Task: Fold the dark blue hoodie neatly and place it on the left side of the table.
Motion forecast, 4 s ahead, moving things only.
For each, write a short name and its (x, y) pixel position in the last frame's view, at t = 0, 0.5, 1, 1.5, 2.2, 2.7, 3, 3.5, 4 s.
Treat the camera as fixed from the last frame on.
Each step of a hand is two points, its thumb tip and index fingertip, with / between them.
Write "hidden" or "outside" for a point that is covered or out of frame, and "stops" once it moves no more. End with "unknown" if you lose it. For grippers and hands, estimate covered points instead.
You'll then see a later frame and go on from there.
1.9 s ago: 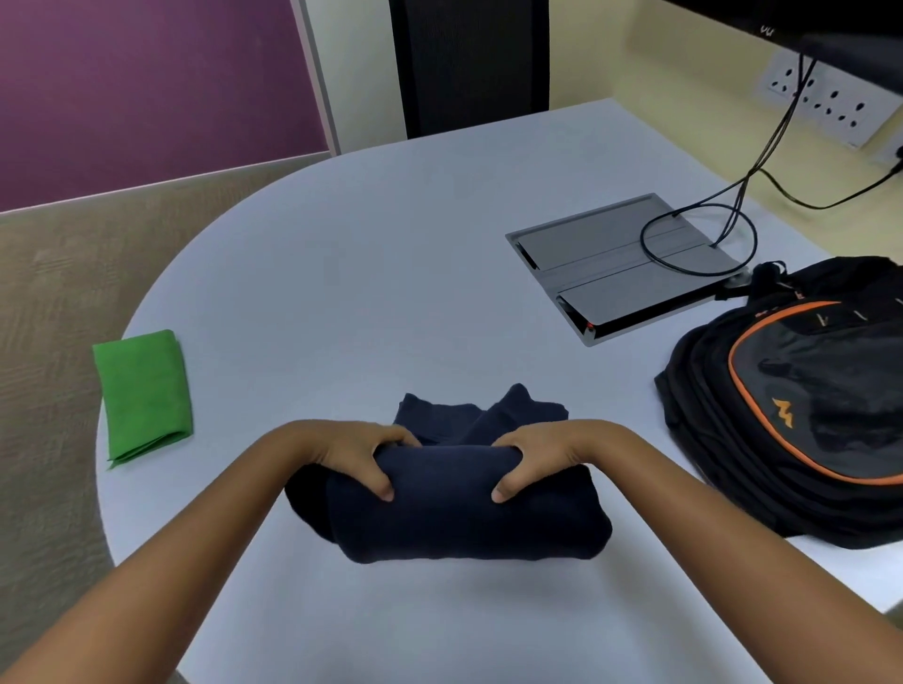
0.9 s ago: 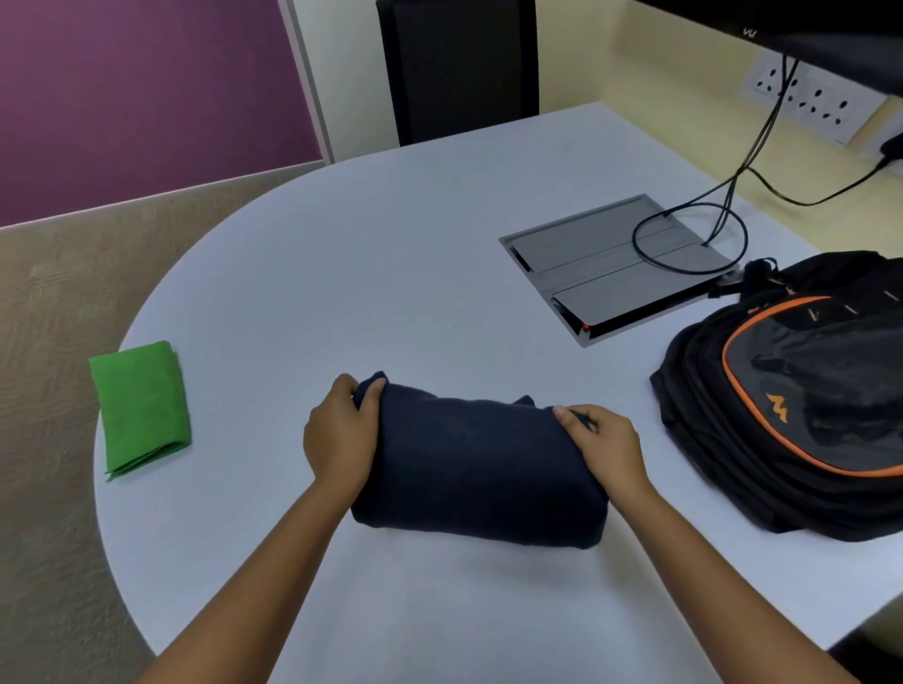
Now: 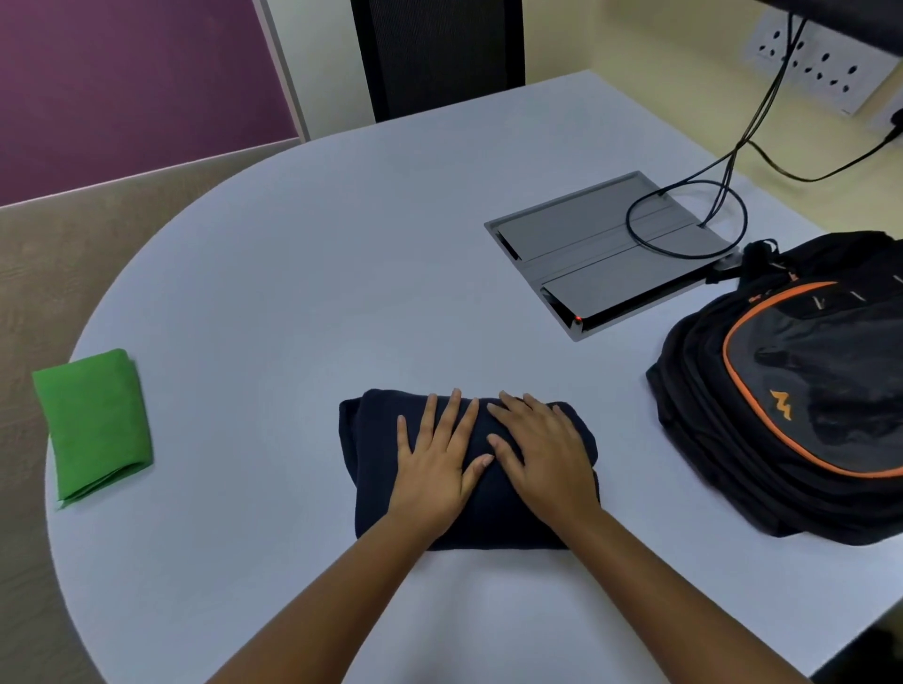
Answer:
dark blue hoodie: (473, 470) (474, 462) (489, 464) (483, 477) (263, 440) outside (71, 432) (66, 432) (79, 432)
left hand: (487, 450)/(470, 395) (493, 426)/(472, 386) (475, 420)/(430, 430) (459, 451)/(439, 451) (205, 417)/(233, 413) outside (65, 434)/outside (84, 442)/(12, 415) (65, 441)/(38, 411)
right hand: (495, 434)/(492, 408) (501, 413)/(500, 379) (524, 510)/(557, 478) (509, 485)/(524, 448) (285, 419)/(299, 387) (18, 372)/(36, 347) (106, 416)/(120, 404) (63, 423)/(64, 380) (109, 419)/(116, 358)

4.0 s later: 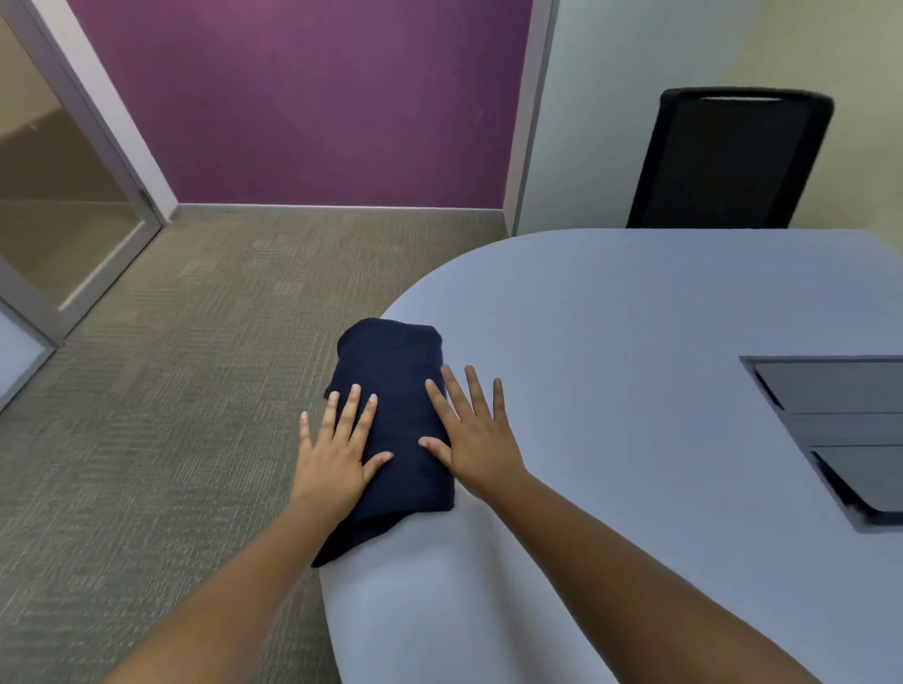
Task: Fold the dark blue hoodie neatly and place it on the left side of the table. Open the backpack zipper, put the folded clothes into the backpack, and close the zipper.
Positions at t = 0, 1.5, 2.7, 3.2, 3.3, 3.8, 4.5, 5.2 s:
black and orange backpack: outside outside outside outside outside outside (835, 554) (746, 591)
left hand: (390, 437)/(366, 399) outside outside outside outside outside (709, 443)/(699, 443) (767, 647)/(748, 567)
right hand: (428, 433)/(442, 381) outside outside outside outside outside outside outside

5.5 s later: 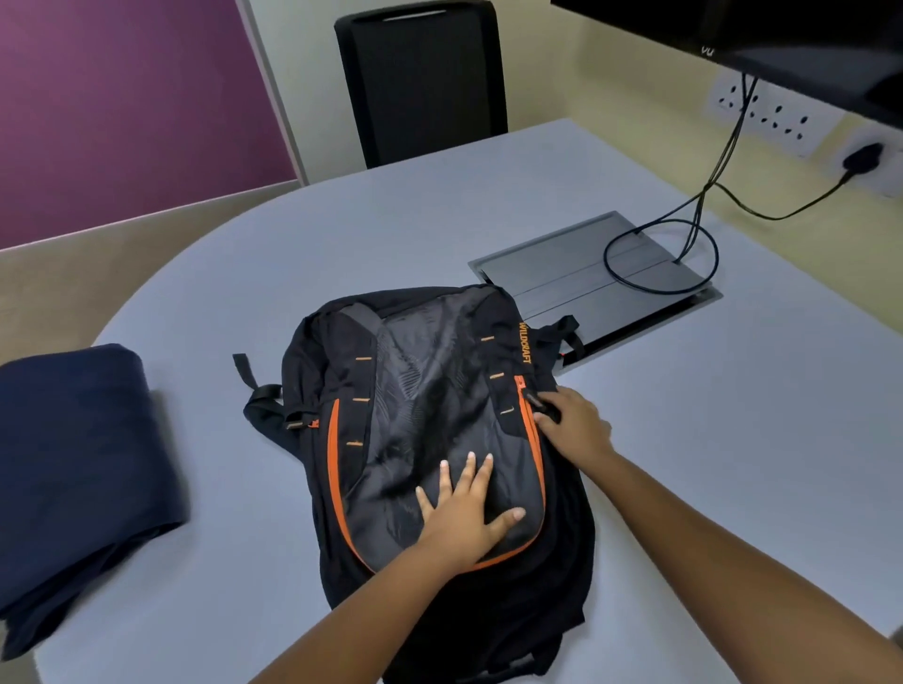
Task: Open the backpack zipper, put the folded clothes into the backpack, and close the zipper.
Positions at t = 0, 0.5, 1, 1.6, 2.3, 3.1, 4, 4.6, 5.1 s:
black and orange backpack: (435, 465) (436, 465) (441, 458) (437, 459) (434, 467) (433, 488) (455, 490) (448, 481) (443, 490)
left hand: (528, 511)/(490, 454) (532, 535)/(494, 461) (446, 409)/(430, 358) (510, 397)/(514, 369) (508, 405)/(504, 377) (550, 525)/(536, 559) (377, 580)/(360, 591) (380, 577)/(385, 570) (311, 462)/(320, 464)
right hand: (538, 414)/(539, 393) (530, 415)/(530, 396) (514, 402)/(524, 397) (534, 397)/(530, 391) (552, 551)/(544, 545) (512, 483)/(528, 511) (565, 445)/(576, 468) (433, 559)/(414, 517) (444, 546)/(429, 509)

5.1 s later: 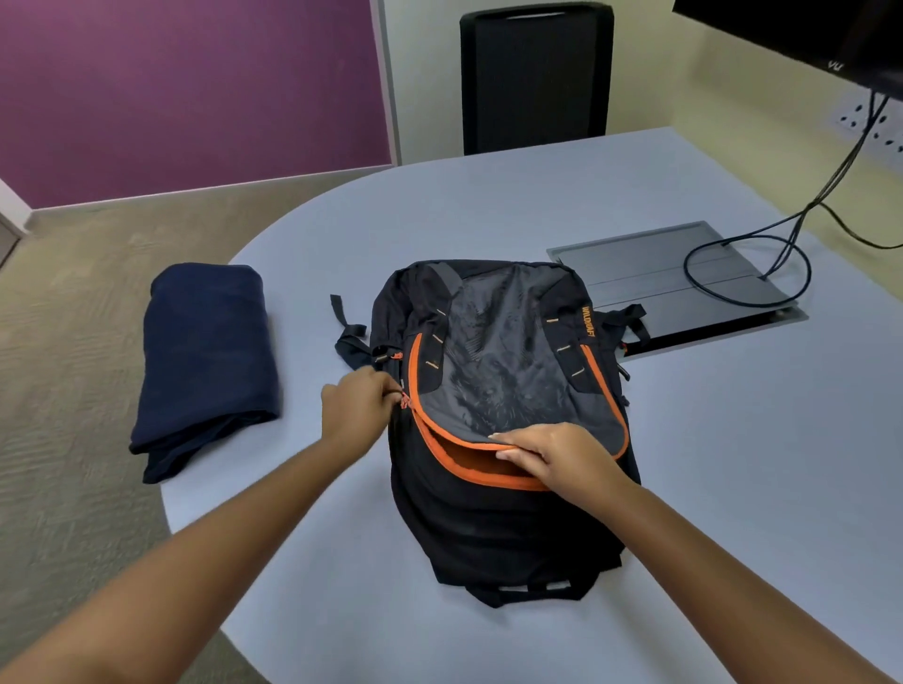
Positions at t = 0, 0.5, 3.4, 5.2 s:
dark blue hoodie: (207, 361) (207, 361) (411, 343) hidden
black and orange backpack: (504, 416) (500, 409) (482, 440) (489, 427)
left hand: (392, 380)/(398, 384) (395, 325)/(400, 336) (359, 321)/(380, 318) (477, 213)/(499, 237)
right hand: (500, 454)/(487, 432) (515, 455)/(496, 441) (481, 363)/(437, 352) unknown

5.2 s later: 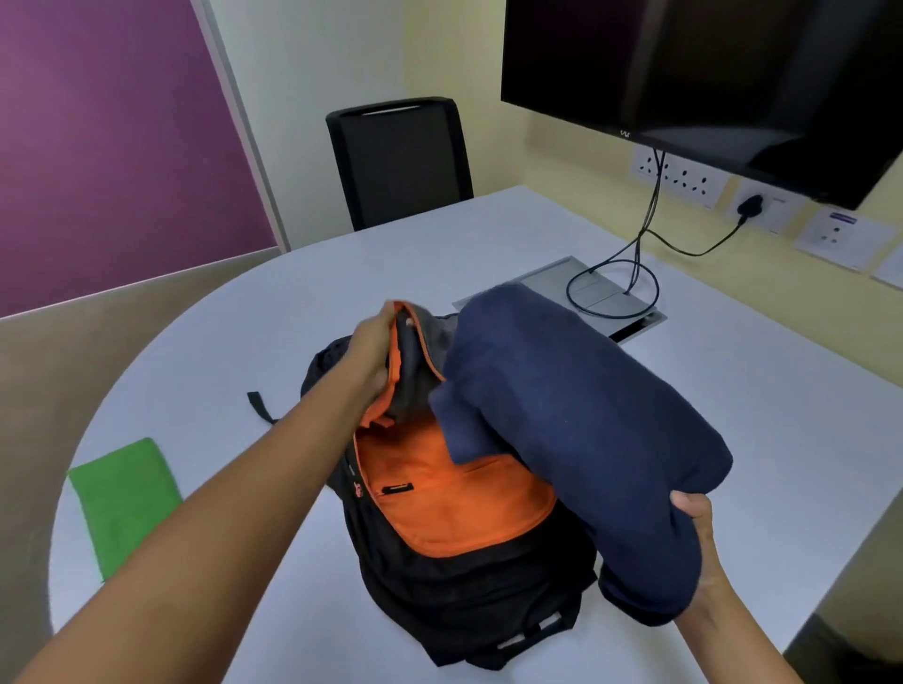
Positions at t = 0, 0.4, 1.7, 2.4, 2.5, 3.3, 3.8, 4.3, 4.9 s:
dark blue hoodie: hidden (495, 450) (486, 423) (485, 434) stops
black and orange backpack: (451, 487) (441, 475) (445, 441) (441, 461) (447, 465) (444, 461) (459, 453) stops
folded green cloth: (124, 501) (124, 501) (124, 501) (124, 501) (124, 501) (124, 501) (124, 501) (132, 505) (144, 505)
left hand: (392, 291)/(416, 308) (454, 270)/(474, 301) (463, 374)/(495, 386) (468, 429)/(494, 423) (473, 436)/(497, 423) (442, 582)/(452, 585) (244, 551)/(248, 537) (127, 531)/(84, 564) (153, 520)/(147, 536)

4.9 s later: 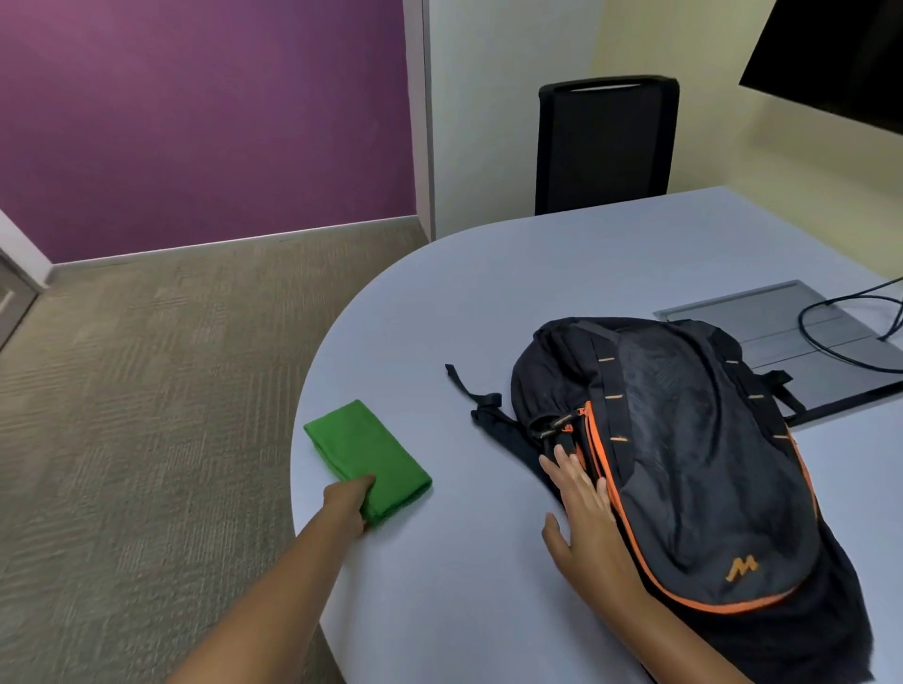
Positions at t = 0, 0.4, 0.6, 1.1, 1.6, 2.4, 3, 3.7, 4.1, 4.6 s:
black and orange backpack: (687, 487) (687, 487) (687, 487) (687, 487) (687, 487) (667, 489) (711, 510) (739, 517) (740, 484) (714, 485)
folded green cloth: (367, 458) (398, 473) (450, 480) (525, 485) (665, 483) outside outside (728, 468) hidden hidden
left hand: (378, 476)/(364, 487) (418, 475)/(418, 474) (461, 485)/(455, 468) (555, 517)/(531, 475) (651, 587)/(627, 486) (743, 598)/(745, 553) (769, 291)/(775, 311) (862, 374)/(885, 385) outside (837, 550)/(845, 528)
right hand: (551, 512)/(541, 451) (559, 527)/(562, 465) (528, 533)/(543, 498) (550, 514)/(532, 490) (718, 501)/(673, 483) outside outside/(888, 563) (709, 556)/(684, 465) unknown

